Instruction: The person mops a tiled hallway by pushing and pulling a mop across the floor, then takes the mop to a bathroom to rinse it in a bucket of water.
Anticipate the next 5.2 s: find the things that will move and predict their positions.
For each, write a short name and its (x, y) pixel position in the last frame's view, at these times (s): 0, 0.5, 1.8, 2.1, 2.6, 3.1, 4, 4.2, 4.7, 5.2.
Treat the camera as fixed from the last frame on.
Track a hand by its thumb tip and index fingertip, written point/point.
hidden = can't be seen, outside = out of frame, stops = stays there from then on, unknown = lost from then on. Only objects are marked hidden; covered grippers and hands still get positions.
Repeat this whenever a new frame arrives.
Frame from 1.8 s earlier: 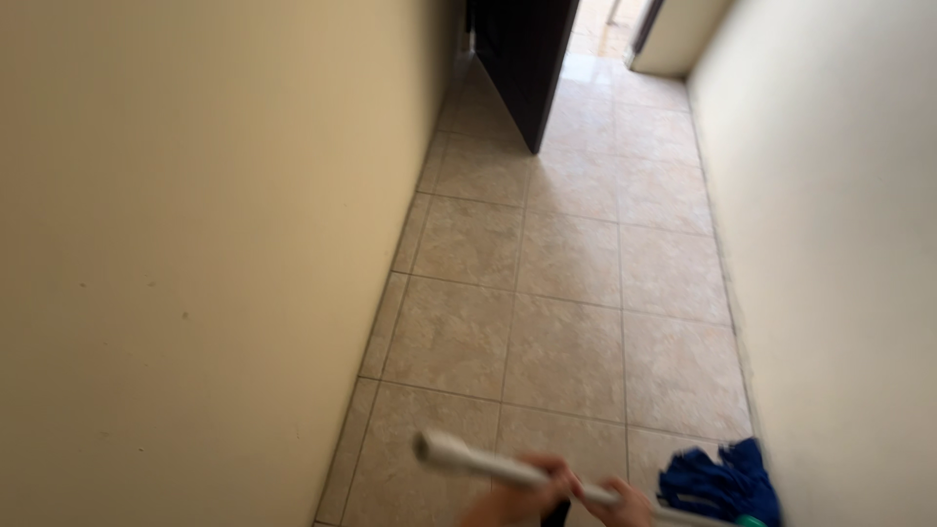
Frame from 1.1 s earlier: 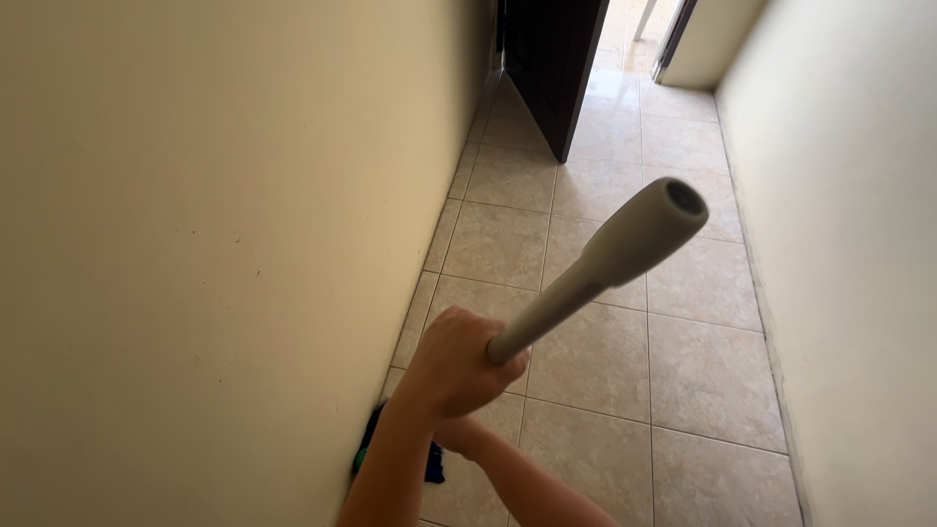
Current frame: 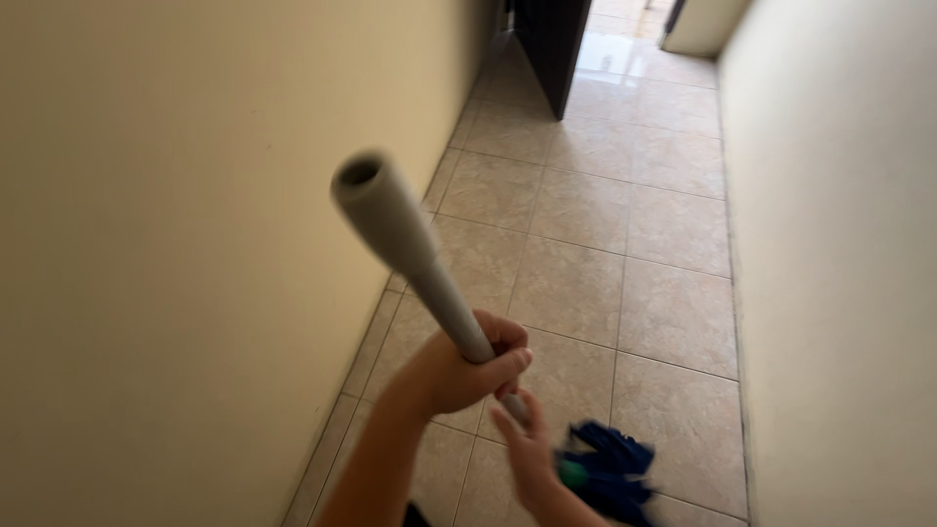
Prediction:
blue mop with grey handle: (514, 407) (448, 342) (380, 385) (397, 366) (466, 522) outside (335, 482) (479, 462) (422, 488) (253, 454)
left hand: (523, 362)/(505, 383) (461, 331)/(449, 347) (392, 317)/(378, 333) (383, 394)/(382, 390) (449, 484)/(448, 501) outside (287, 477)/(273, 504) (452, 445)/(444, 460) (379, 461)/(370, 479) (233, 432)/(203, 461)
right hand: (496, 414)/(509, 397) (364, 373)/(366, 376) (369, 396)/(377, 406) (316, 440)/(319, 432) outside outside/(547, 509) (344, 486)/(349, 475) (490, 471)/(494, 466) (428, 503)/(433, 488) (241, 469)/(252, 458)

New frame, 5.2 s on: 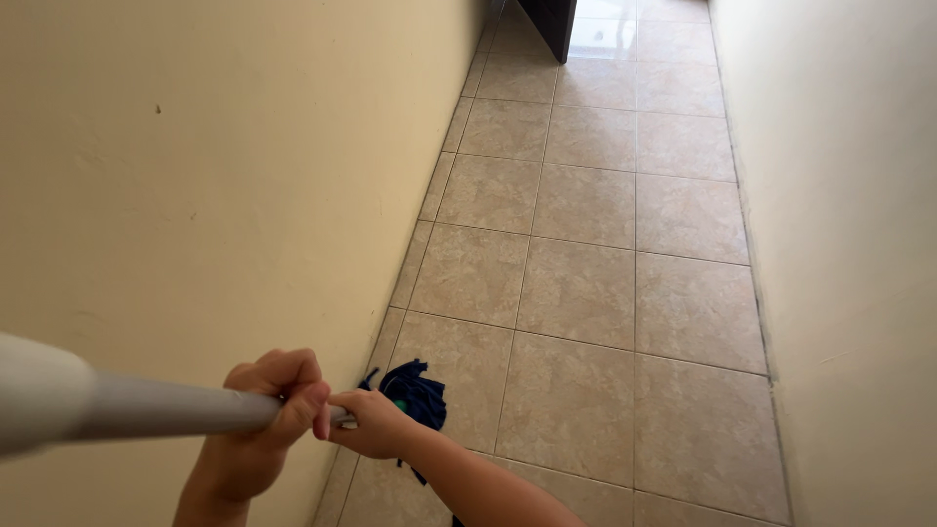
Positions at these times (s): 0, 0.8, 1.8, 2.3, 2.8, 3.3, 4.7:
blue mop with grey handle: (337, 416) (599, 486) (225, 472) outside (466, 451) (334, 434) (344, 457)
left hand: (328, 380)/(303, 410) (579, 444)/(572, 460) (135, 456)/(129, 487) (123, 503)/outside (419, 442)/(413, 459) (281, 389)/(269, 417) (327, 392)/(302, 423)
right hand: (320, 439)/(328, 430) (600, 495)/(610, 501) (254, 472)/(262, 467) outside (493, 447)/(499, 442) (348, 439)/(352, 441) (349, 455)/(357, 439)

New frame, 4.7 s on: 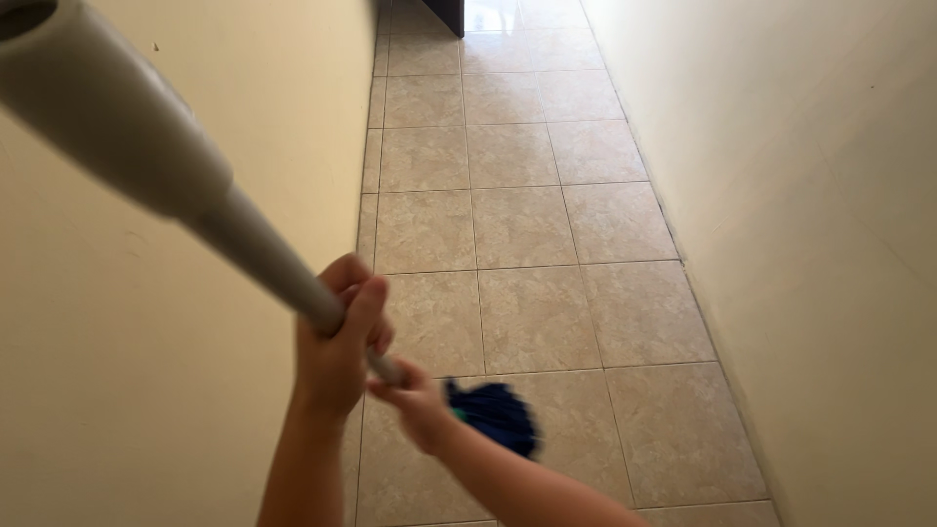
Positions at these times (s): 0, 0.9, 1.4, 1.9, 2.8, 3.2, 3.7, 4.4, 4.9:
blue mop with grey handle: (384, 367) (558, 387) (576, 364) (380, 373) (576, 380) (402, 346) (409, 430) (592, 478) (337, 432)
left hand: (384, 282)/(367, 313) (541, 358)/(541, 372) (608, 307)/(596, 329) (445, 355)/(434, 382) (567, 350)/(566, 365) (461, 315)/(456, 340) (408, 406)/(387, 440) (578, 459)/(573, 472) (311, 393)/(288, 426)
right hand: (371, 384)/(372, 372) (560, 400)/(566, 386) (547, 373)/(543, 368) (383, 416)/(379, 408) (558, 392)/(566, 394) (409, 389)/(402, 378) (382, 448)/(397, 445) (584, 478)/(597, 484) (325, 444)/(337, 436)

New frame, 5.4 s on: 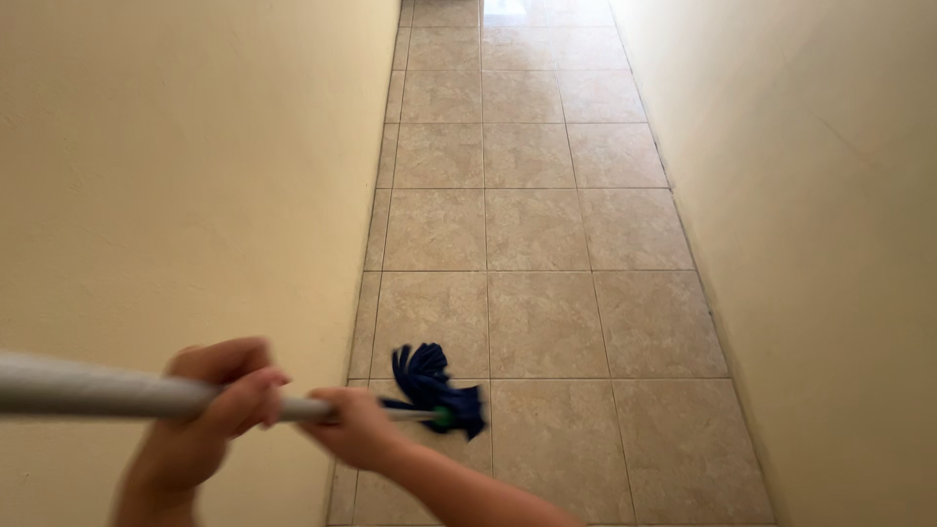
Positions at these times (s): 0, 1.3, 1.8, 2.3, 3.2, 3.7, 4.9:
blue mop with grey handle: (303, 410) (393, 407) (441, 436) (301, 449) (532, 389) (353, 410) (334, 363)
left hand: (273, 372)/(255, 402) (366, 331)/(350, 361) (395, 417)/(389, 447) (192, 402)/(201, 457) (531, 335)/(513, 357) (361, 418)/(346, 441) (387, 325)/(374, 360)
right hand: (299, 424)/(310, 427) (385, 411)/(396, 417) (444, 421)/(457, 422) (303, 444)/(322, 446) (530, 385)/(529, 399) (333, 433)/(332, 416) (334, 392)/(329, 388)

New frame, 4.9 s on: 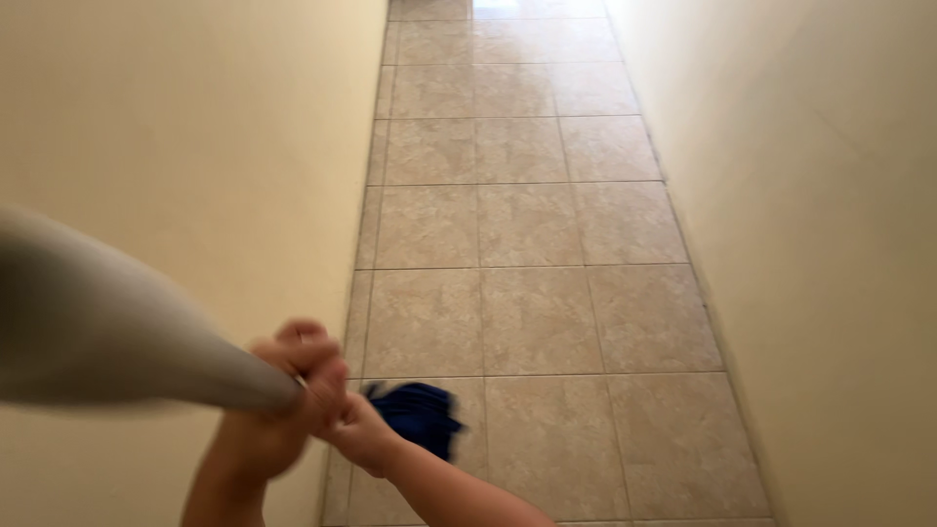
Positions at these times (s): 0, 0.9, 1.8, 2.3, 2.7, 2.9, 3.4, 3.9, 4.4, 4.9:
blue mop with grey handle: (293, 395) (413, 414) outside outside outside outside (654, 521) (457, 417) (276, 474) outside
left hand: (338, 361)/(323, 401) (368, 386)/(374, 370) (582, 519)/outside outside outside outside (647, 523)/outside (450, 409)/(438, 437) (219, 495)/outside (182, 515)/outside
right hand: (302, 420)/(298, 414) (419, 422)/(432, 422) (569, 526)/(572, 524) (552, 497)/(551, 479) outside outside (639, 515)/(645, 510) (458, 411)/(455, 406) (300, 466)/(302, 457) outside

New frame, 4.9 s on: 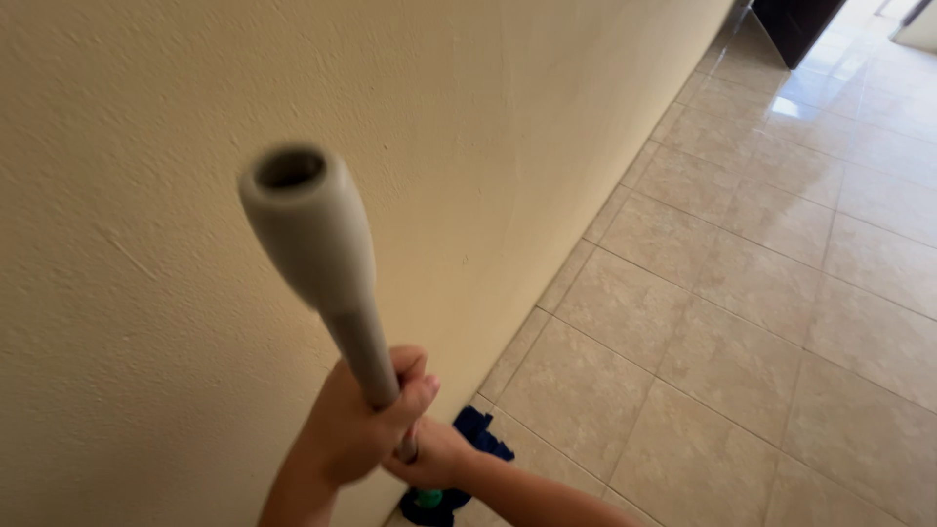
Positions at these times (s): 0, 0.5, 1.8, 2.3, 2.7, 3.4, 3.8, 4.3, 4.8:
blue mop with grey handle: (406, 444) (571, 451) (420, 394) (499, 446) outside outside (426, 436) (541, 512) (555, 481)
left hand: (426, 374)/(393, 399) (557, 452)/(542, 465) (216, 189)/(200, 271) (531, 376)/(500, 410) outside outside (467, 444)/(440, 446) (506, 468)/(513, 473) (552, 421)/(552, 433)
right hand: (381, 465)/(383, 447) (575, 449)/(579, 442) (428, 420)/(445, 427) (470, 449)/(490, 474) (580, 520)/outside (510, 508)/(522, 506) (394, 438)/(393, 433) outside (546, 487)/(558, 470)

